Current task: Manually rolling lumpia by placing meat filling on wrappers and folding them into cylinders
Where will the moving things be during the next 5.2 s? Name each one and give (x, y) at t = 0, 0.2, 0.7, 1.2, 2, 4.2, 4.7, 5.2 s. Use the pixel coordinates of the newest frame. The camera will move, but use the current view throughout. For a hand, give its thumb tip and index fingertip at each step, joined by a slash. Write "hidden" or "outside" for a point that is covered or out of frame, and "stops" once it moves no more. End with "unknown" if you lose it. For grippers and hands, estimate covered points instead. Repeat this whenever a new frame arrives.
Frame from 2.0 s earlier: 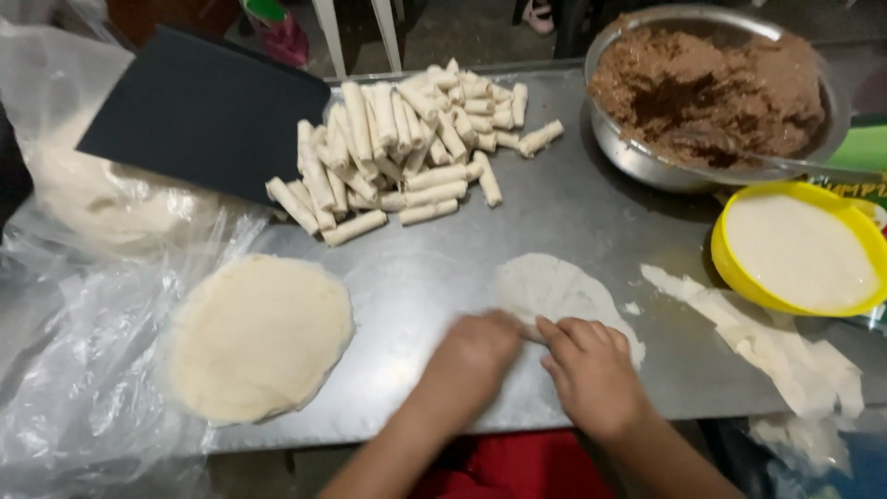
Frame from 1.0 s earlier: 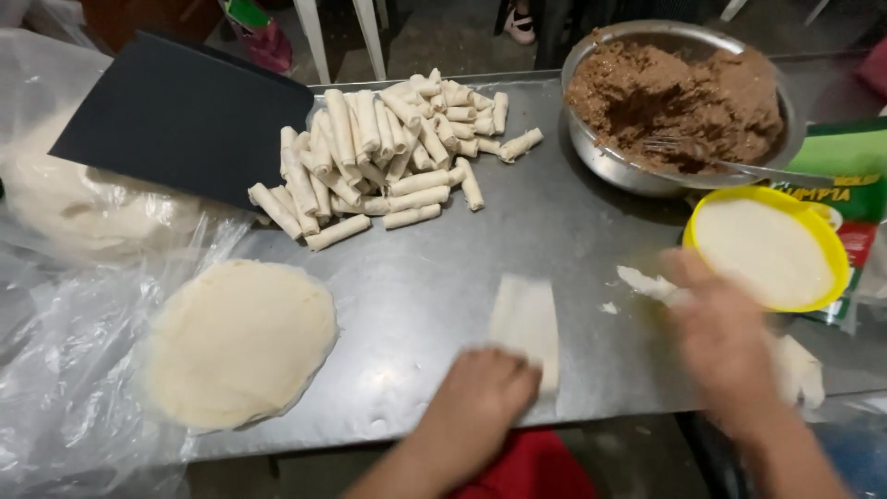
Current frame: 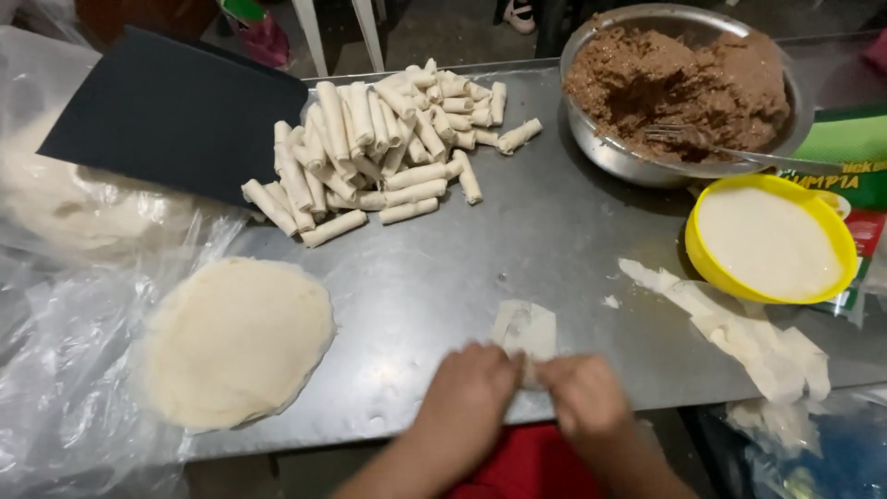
thin wrapper rolled into lumpia: (527, 340) (526, 343) (532, 332) (527, 316) (533, 278) (410, 263) stops
stack of round wrappers: (237, 344) (237, 344) (237, 344) (237, 344) (237, 344) (525, 344) (106, 337) (301, 323)
left hand: (509, 380)/(512, 368) (515, 378)/(519, 380) (511, 372)/(525, 360) (499, 318)/(520, 307) (567, 289)/(546, 232) (482, 327)/(494, 320) (111, 353)/(99, 336) (376, 327)/(419, 320)
right hand: (549, 381)/(541, 364) (532, 391)/(535, 368) (542, 362)/(537, 350) (570, 339)/(544, 307) (609, 310)/(587, 278) (561, 376)/(551, 349) (535, 379)/(497, 325) (560, 331)/(528, 315)

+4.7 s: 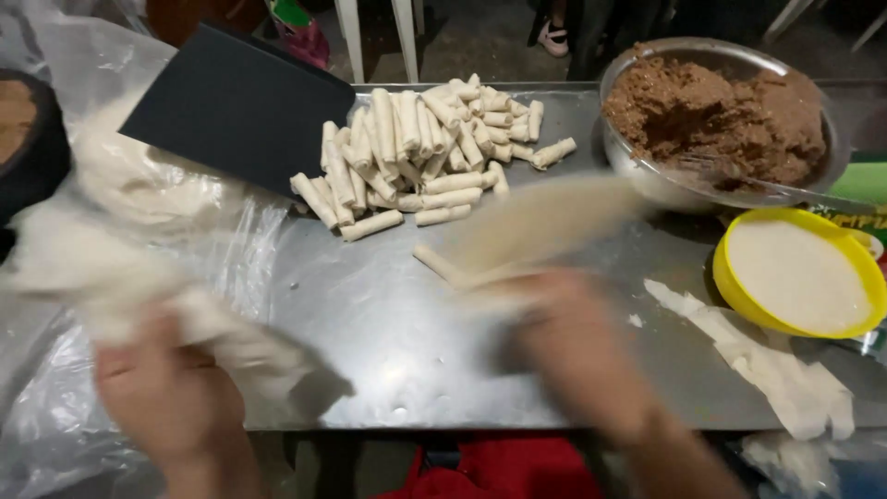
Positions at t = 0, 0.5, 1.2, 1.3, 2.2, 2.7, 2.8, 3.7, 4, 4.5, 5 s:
stack of round wrappers: (159, 305) (334, 312) stops
single translucent wrapper: hidden (475, 317) (448, 294) stops
thin lumpia wrapper: hidden (558, 324) (577, 372) (568, 339) (571, 344) (572, 343) (573, 341) (575, 340) (577, 345) (575, 343) (571, 330)
metal fork: (762, 184) (762, 184) (762, 184) (762, 184) (816, 164) (738, 257) (633, 348) (741, 194) (732, 173) (734, 198) (737, 199)
portion of meat filling: hidden hidden hidden hidden hidden (662, 237) (573, 335) (564, 361) (564, 361) (564, 361) (558, 356)
left hand: (171, 318)/(162, 302) (402, 322)/(443, 319) (532, 341)/(537, 321) (522, 295)/(526, 282) (595, 387)/(562, 302) (591, 392)/(564, 283) (583, 396)/(548, 281) (564, 405)/(530, 301) (558, 405)/(532, 310) (553, 398)/(542, 322) (532, 368)/(529, 366)
right hand: (561, 380)/(522, 328) (582, 340)/(551, 323) (621, 307)/(612, 325) (622, 310)/(619, 294) (857, 187)/(867, 202) (791, 278)/(767, 270) (698, 371)/(671, 349) (812, 233)/(784, 205) (759, 219)/(728, 190) (760, 205)/(746, 196) (568, 403)/(572, 359)

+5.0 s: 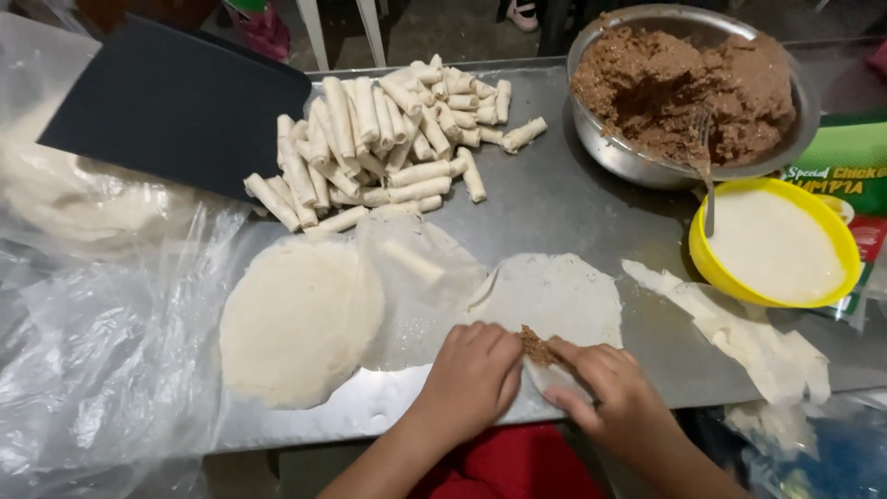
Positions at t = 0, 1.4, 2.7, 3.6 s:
thin lumpia wrapper: (549, 319) (553, 311) (549, 353) (565, 375)
metal fork: (707, 175) (707, 175) (690, 271) (603, 280)
left hand: (512, 362)/(508, 360) (546, 390)/(567, 361) (520, 310)/(513, 300) (575, 340)/(563, 318)
right hand: (550, 393)/(553, 348) (620, 326)/(617, 273) (661, 275)/(661, 281) (580, 301)/(584, 318)

